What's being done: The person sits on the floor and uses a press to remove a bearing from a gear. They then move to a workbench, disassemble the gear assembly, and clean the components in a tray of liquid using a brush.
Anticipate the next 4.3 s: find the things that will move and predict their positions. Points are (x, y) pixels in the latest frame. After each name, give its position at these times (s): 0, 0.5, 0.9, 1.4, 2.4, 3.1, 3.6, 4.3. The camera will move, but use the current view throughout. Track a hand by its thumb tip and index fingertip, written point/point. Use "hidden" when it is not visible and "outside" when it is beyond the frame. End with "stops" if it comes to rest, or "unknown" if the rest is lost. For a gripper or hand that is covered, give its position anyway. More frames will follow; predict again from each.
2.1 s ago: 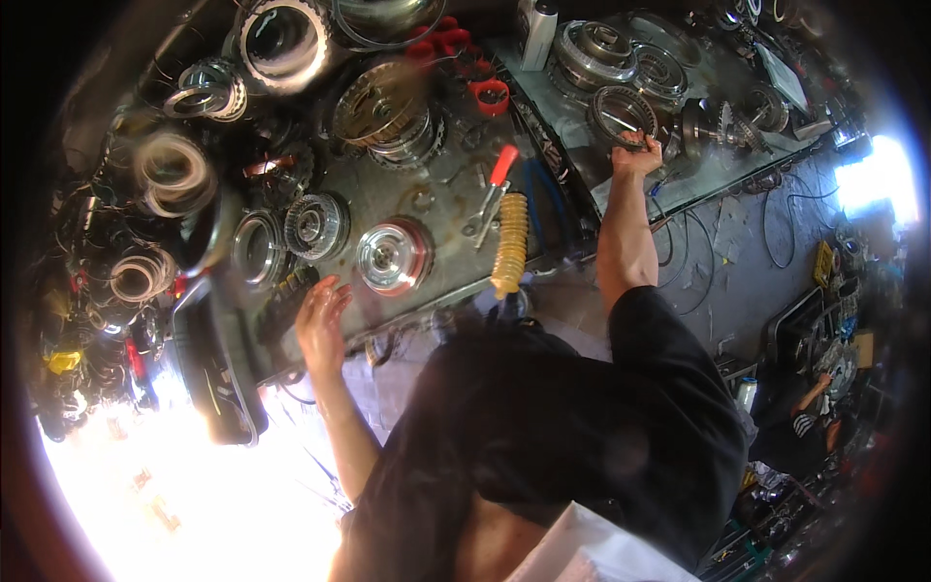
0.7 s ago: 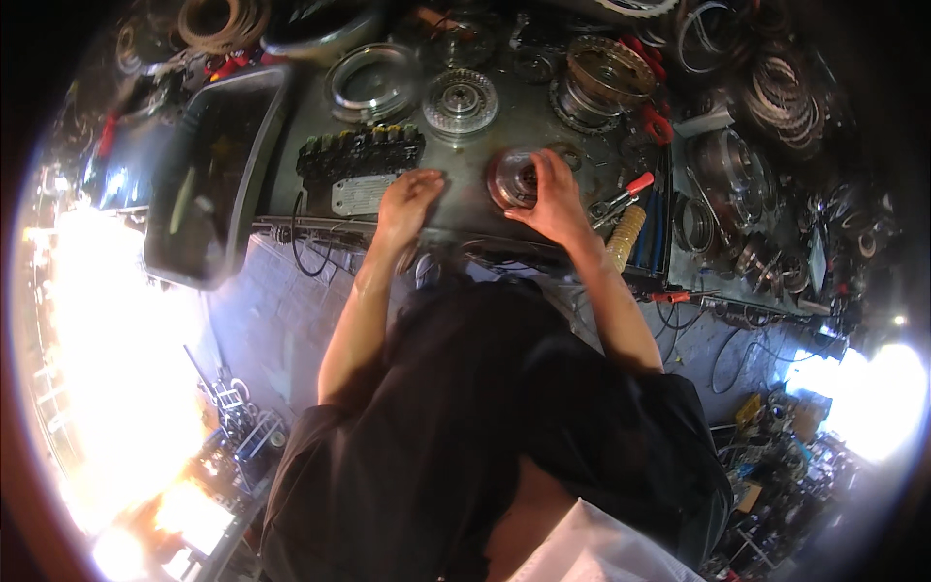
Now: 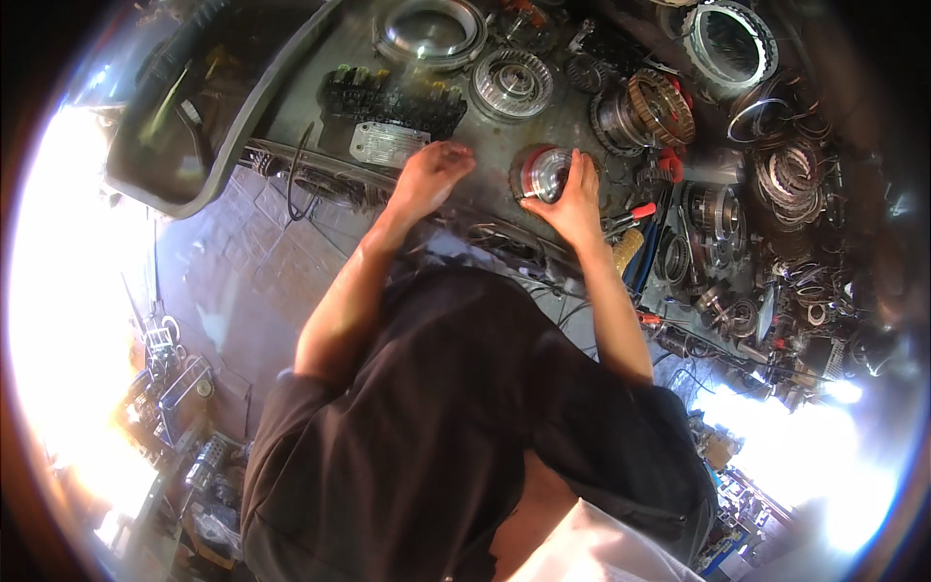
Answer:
steel clutch drum with central hub: (543, 175) (544, 177) (567, 171) (583, 195) (620, 207) (600, 168) (551, 149) (580, 172)
small dark metal ring: hidden hidden hidden hidden hidden (576, 199) (619, 183) hidden
left hand: (469, 164)/(463, 154) (499, 181)/(493, 175) (540, 193)/(506, 154) (543, 193)/(536, 163) (570, 245)/(607, 203) (557, 180)/(549, 125) (476, 125)/(504, 118) (511, 143)/(530, 138)
right hand: (529, 202)/(579, 149) (536, 195)/(572, 143) (587, 180)/(586, 159) (614, 216)/(594, 184) (605, 202)/(594, 176) (585, 200)/(584, 184) (608, 193)/(617, 183) (586, 214)/(566, 179)

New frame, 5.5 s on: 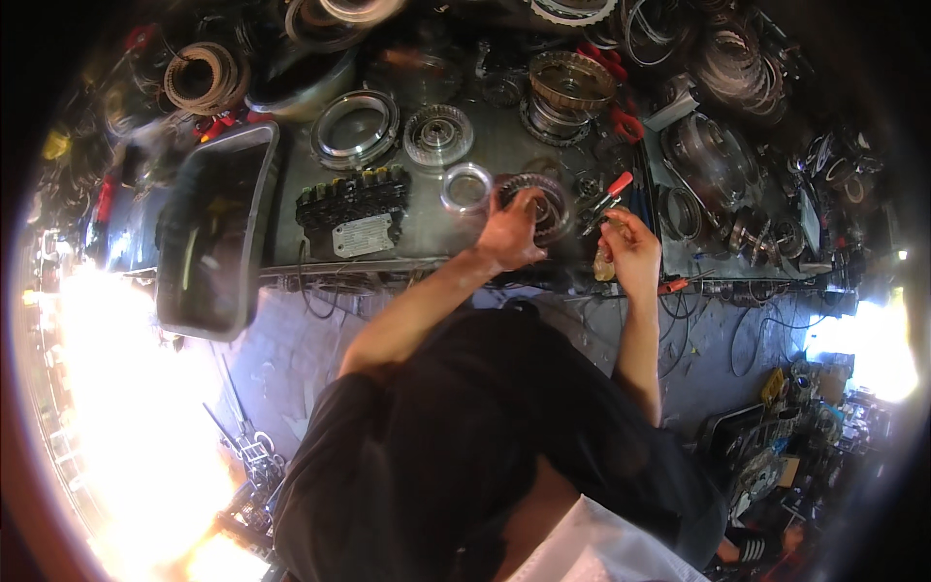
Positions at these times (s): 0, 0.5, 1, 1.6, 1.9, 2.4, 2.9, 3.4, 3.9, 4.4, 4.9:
splined silver gear drum: (438, 137) (438, 137) (442, 132) (433, 122) (443, 121) (448, 119) (439, 118) (432, 126) (432, 128) (356, 103) (350, 113)
left hand: (539, 251)/(539, 202) (535, 268)/(543, 207) (530, 261)/(531, 212) (455, 172)/(428, 134) (464, 179)/(435, 130) (448, 182)/(436, 136) (400, 178)/(389, 166) (398, 221)/(392, 218) (392, 230)/(384, 226) (375, 221)/(365, 212) (368, 237)/(357, 225)
right hand: (605, 227)/(605, 214) (450, 165)/(452, 145) (441, 167)/(441, 143) (480, 102)/(466, 90) (499, 100)/(472, 83) (507, 100)/(474, 83) (446, 115)/(449, 103) (432, 145)/(444, 124) (433, 148)/(443, 128) (354, 130)/(356, 107) (347, 146)/(355, 126)

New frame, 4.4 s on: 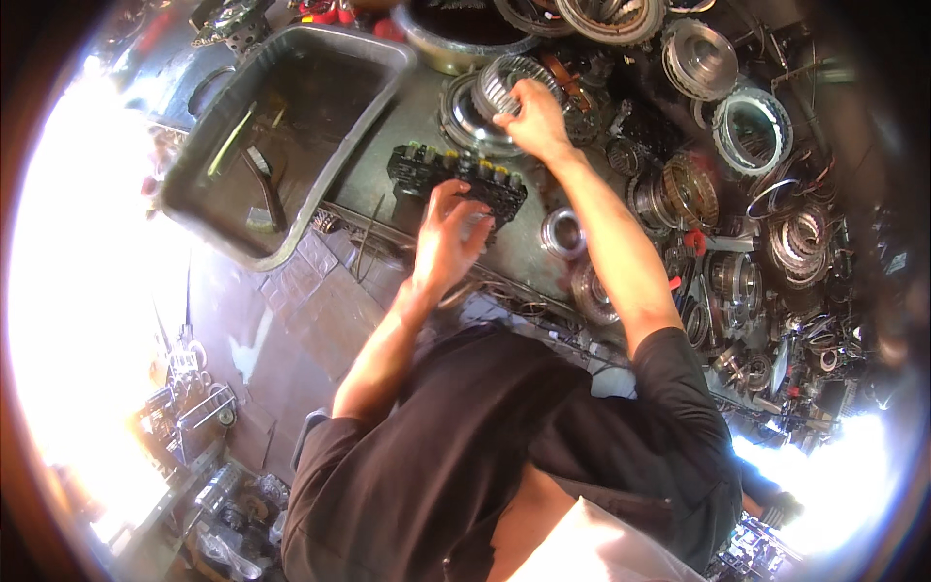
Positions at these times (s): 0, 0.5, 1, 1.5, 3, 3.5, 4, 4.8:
silver bearing ring: (564, 233) (564, 233) (564, 233) (564, 233) (564, 233) (567, 229) (571, 209) (302, 94)
left hand: (486, 223)/(483, 210) (463, 231)/(460, 214) (482, 238)/(491, 218) (505, 268)/(517, 250) (418, 250)/(416, 227) (421, 224)/(421, 200) (439, 228)/(435, 204) (293, 65)/(298, 85)
right hand: (497, 117)/(513, 96) (507, 139)/(521, 123) (667, 438)/(668, 385) (701, 449)/(701, 427) (600, 304)/(609, 300) (545, 236)/(557, 229) (612, 218)/(591, 204) (360, 85)/(376, 79)

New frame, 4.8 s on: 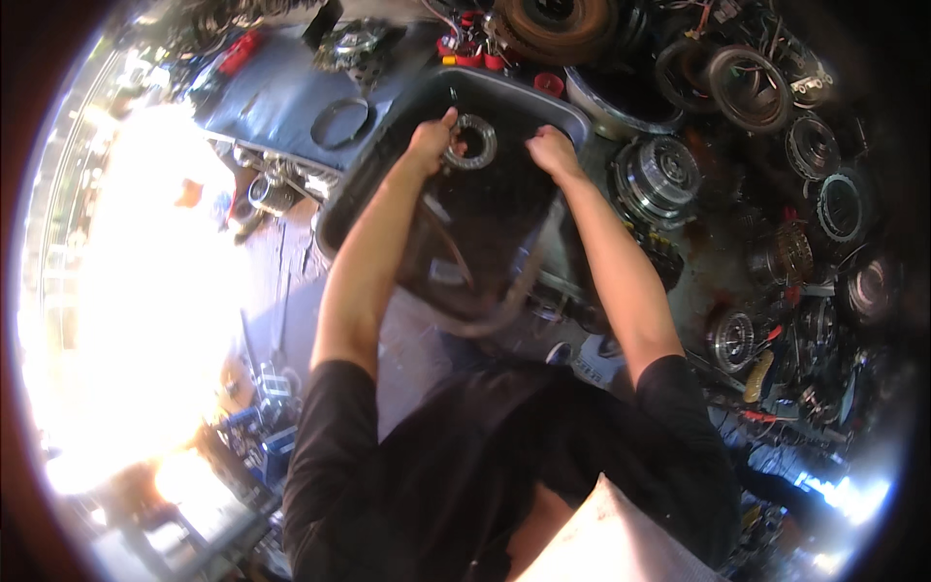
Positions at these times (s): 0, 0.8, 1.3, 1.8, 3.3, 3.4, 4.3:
silver bearing ring: (468, 143) (479, 155) (465, 151) (464, 152) (445, 138) (444, 138) (415, 159)
left hand: (456, 110)/(461, 132) (475, 129)/(483, 139) (469, 121)/(475, 133) (470, 120)/(476, 136) (450, 104)/(467, 111) (447, 104)/(464, 110) (417, 126)/(437, 126)
right hand: (527, 140)/(536, 134) (526, 126)/(527, 134) (513, 120)/(510, 128) (531, 128)/(543, 133) (481, 245)/(477, 237) (478, 244)/(475, 237) (457, 201)/(464, 193)

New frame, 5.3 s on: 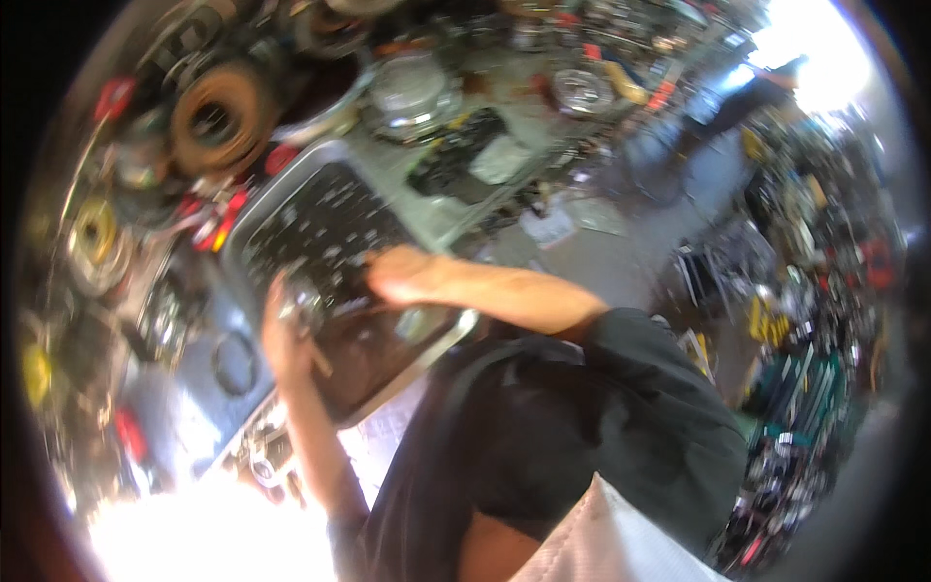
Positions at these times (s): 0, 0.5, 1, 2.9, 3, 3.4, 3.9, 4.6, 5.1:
silver bearing ring: (301, 301) (299, 268) (301, 271) (270, 275) (274, 271) (272, 266) (260, 276) (277, 271) (260, 266)
wooden-handled scrub brush: (366, 308) (366, 308) (366, 308) (301, 245) (302, 244) (341, 236) (362, 297) (288, 258) (265, 267)
left hand: (283, 293)/(282, 273) (270, 247)/(286, 246) (272, 247)/(286, 241) (247, 259)/(245, 234) (253, 259)/(247, 234) (246, 258)/(256, 237) (221, 281)/(238, 250) (246, 271)/(267, 254) (227, 278)/(236, 255)
right hand: (383, 292)/(373, 285) (336, 194)/(338, 184) (307, 238)/(306, 235) (297, 258)/(293, 246) (299, 261)/(294, 249) (360, 241)/(360, 236) (391, 287)/(371, 275) (327, 258)/(306, 241) (317, 275)/(286, 251)

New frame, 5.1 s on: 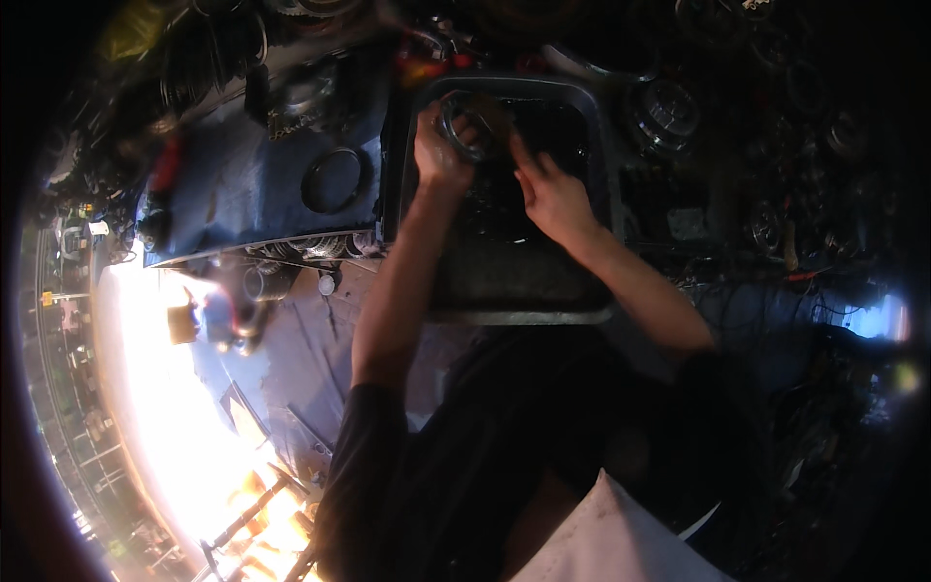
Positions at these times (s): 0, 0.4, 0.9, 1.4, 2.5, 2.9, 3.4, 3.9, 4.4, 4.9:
silver bearing ring: (468, 125) (462, 124) (502, 168) (474, 113) (461, 137) (460, 137) (494, 161) (498, 169) (479, 152) (481, 156)
wooden-handled scrub brush: (505, 131) (501, 140) (531, 130) (503, 126) (546, 180) (557, 146) (530, 136) (526, 135) (519, 138) (515, 125)
left hand: (432, 106)/(455, 97) (435, 106)/(454, 89) (485, 119)/(518, 138) (436, 93)/(457, 66) (441, 123)/(462, 108) (419, 117)/(456, 111) (459, 131)/(508, 131) (473, 129)/(515, 143) (444, 117)/(484, 124) (448, 117)/(488, 122)
right hand: (519, 177)/(515, 136) (508, 185)/(507, 145) (574, 122)/(523, 128) (502, 174)/(508, 135) (546, 164)/(535, 180) (557, 164)/(554, 153) (569, 146)/(530, 139) (574, 128)/(525, 136) (549, 171)/(523, 143) (568, 132)/(516, 130)

